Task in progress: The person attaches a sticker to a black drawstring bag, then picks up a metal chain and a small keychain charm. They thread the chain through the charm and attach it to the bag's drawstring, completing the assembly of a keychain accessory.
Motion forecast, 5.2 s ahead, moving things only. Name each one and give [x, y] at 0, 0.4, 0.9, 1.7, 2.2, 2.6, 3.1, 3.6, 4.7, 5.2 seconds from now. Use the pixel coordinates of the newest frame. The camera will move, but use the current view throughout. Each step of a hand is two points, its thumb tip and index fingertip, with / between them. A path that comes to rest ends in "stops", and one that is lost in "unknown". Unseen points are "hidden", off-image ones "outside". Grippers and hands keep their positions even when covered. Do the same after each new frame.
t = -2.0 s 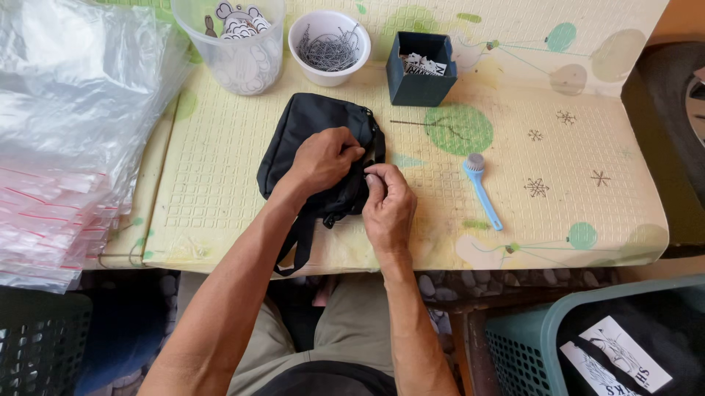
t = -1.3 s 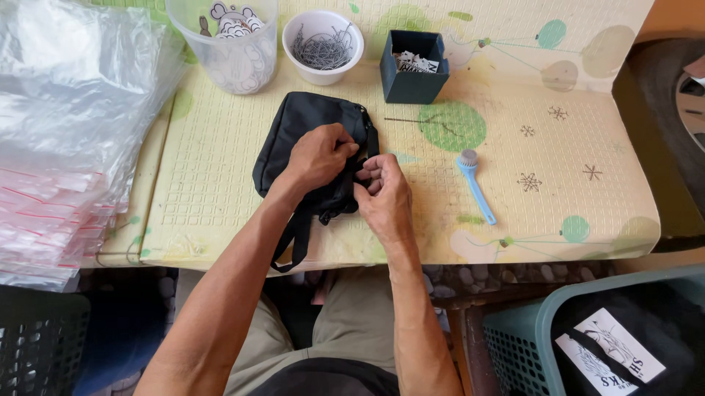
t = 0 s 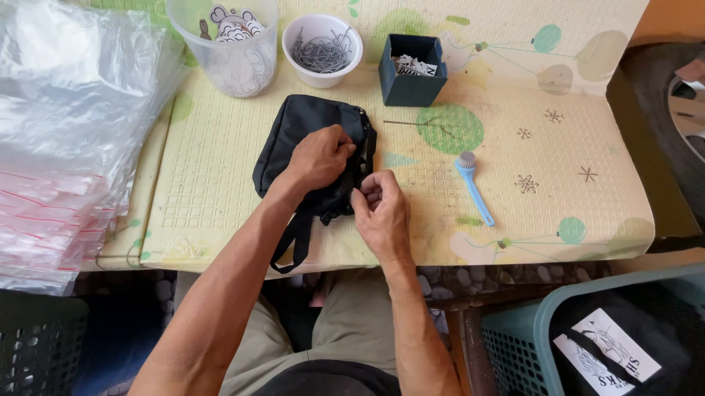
left hand: [352, 145]/[347, 149] [351, 144]/[347, 149] [349, 146]/[347, 153] [336, 214]/[339, 190] [323, 180]/[325, 172] [322, 188]/[336, 189] [330, 200]/[341, 184] [340, 198]/[343, 194] [352, 178]/[351, 165] [346, 175]/[349, 168]
right hand: [354, 192]/[363, 187] [355, 186]/[358, 178] [357, 188]/[354, 189] [350, 203]/[349, 200] [343, 209]/[338, 207] [346, 205]/[343, 194] [348, 205]/[347, 203] [355, 189]/[351, 183] [355, 194]/[357, 198] [375, 140]/[381, 129]

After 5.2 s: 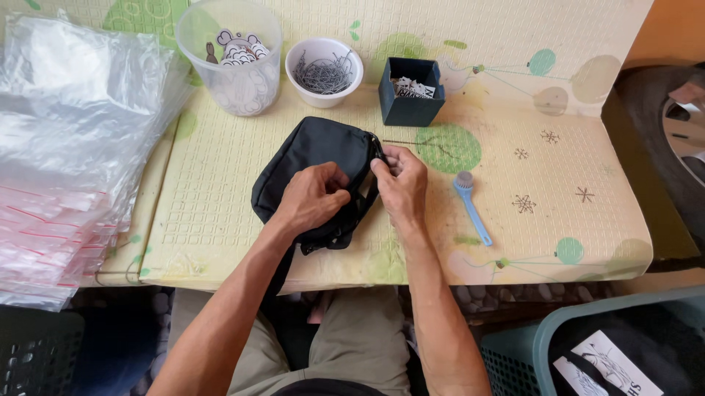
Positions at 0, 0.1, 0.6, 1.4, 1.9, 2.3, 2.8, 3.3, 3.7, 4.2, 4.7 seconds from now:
black pouch with white SHANKS patch and strap: [316, 179] [316, 179] [314, 177] [310, 120] [268, 203] [261, 205] [258, 202] stops
left hand: [345, 195]/[348, 187] [345, 196]/[347, 188] [342, 191]/[344, 177] [332, 162]/[348, 143] [301, 243]/[290, 242] [295, 245]/[287, 248] [292, 258]/[285, 246] [284, 267]/[266, 225] [279, 253]/[260, 236] [262, 241]/[238, 202] [271, 249]/[243, 211]
right hand: [374, 160]/[380, 149] [379, 162]/[381, 150] [378, 170]/[381, 155] [376, 185]/[375, 170] [345, 211]/[337, 217] [329, 230]/[344, 219] [317, 230]/[317, 201] [342, 224]/[324, 199] [334, 211]/[332, 203] [317, 231]/[319, 217] [295, 242]/[323, 217]

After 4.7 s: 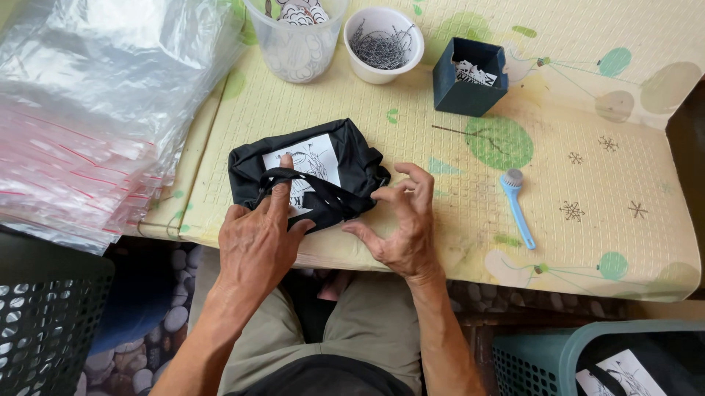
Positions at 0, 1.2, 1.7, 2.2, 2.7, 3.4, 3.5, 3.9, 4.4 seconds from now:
left hand: [314, 223]/[292, 180] [313, 225]/[300, 169] [312, 225]/[303, 178] [309, 226]/[303, 190] [308, 225]/[316, 180] [313, 226]/[332, 172] [311, 223]/[331, 166] [338, 216]/[325, 188] [345, 207]/[336, 199]
right hand: [342, 219]/[375, 197] [357, 204]/[360, 206] [366, 200]/[364, 205] [364, 188]/[357, 175] [341, 216]/[368, 200] [365, 189]/[371, 198] [366, 183]/[373, 193] [354, 200]/[367, 187] [362, 209]/[367, 204]

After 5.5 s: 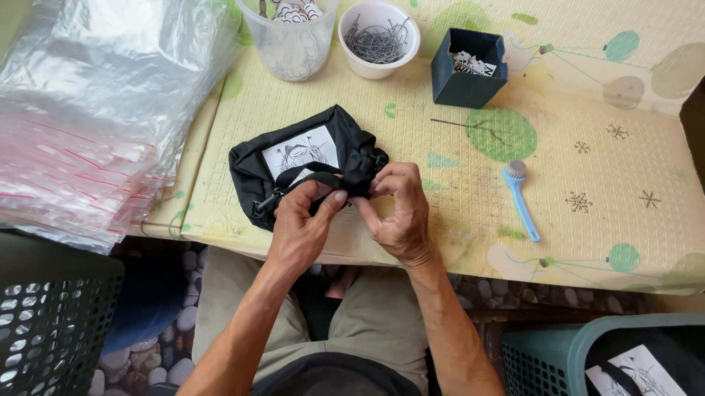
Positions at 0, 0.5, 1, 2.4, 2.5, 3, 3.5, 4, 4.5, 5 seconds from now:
left hand: [341, 193]/[343, 193] [350, 183]/[349, 188] [340, 176]/[334, 181] [341, 178]/[331, 171] [335, 182]/[327, 170] [333, 177]/[329, 160] [337, 177]/[329, 163] [342, 183]/[327, 168] [341, 187]/[329, 173] [342, 195]/[342, 196]
right hand: [354, 193]/[378, 190] [356, 188]/[360, 185] [368, 181]/[369, 188] [368, 181]/[361, 155] [367, 177]/[359, 158] [362, 176]/[358, 167] [366, 175]/[376, 185] [369, 179]/[375, 170] [371, 169]/[372, 163] [356, 205]/[374, 204]

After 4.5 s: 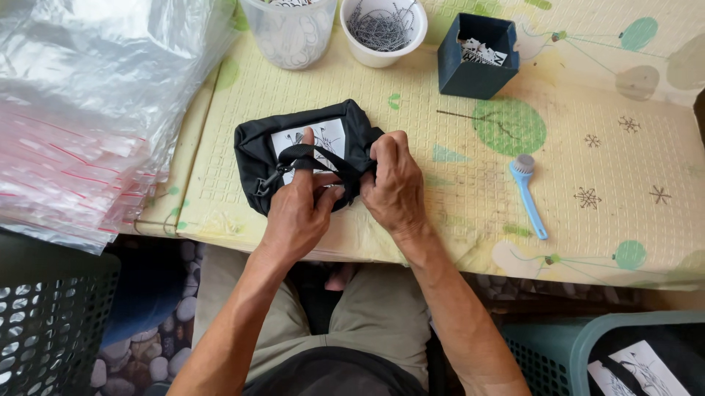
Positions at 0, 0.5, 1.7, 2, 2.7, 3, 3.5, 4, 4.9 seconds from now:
left hand: [344, 185]/[331, 171] [345, 192]/[345, 194] [342, 201]/[352, 178] [352, 198]/[354, 194] [343, 198]/[362, 168] [342, 202]/[358, 173] [343, 204]/[350, 188] [346, 206]/[351, 193] [319, 217]/[313, 216]
right hand: [375, 165]/[376, 160] [360, 204]/[379, 203] [378, 196]/[381, 197] [375, 194]/[380, 198] [366, 195]/[376, 193] [381, 177]/[376, 178] [358, 196]/[377, 197] [375, 196]/[377, 201] [370, 189]/[361, 184]

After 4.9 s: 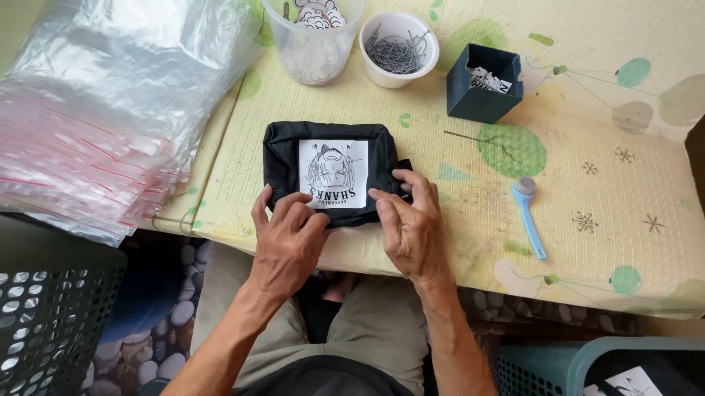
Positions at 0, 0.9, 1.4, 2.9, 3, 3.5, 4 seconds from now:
black pouch with white SHANKS patch and strap: [332, 174] [339, 178] [357, 183] [352, 174] [352, 174] [365, 161] [370, 167]
left hand: [331, 223]/[326, 221] [309, 207]/[282, 191] [316, 219]/[314, 183] [370, 226]/[369, 221] [370, 218]/[365, 216] [356, 203]/[351, 208] [330, 181]/[325, 187]
right hand: [383, 198]/[373, 193] [369, 186]/[401, 167] [384, 189]/[426, 177] [383, 235]/[389, 189] [386, 235]/[390, 191] [416, 206]/[412, 214] [424, 202]/[405, 192]

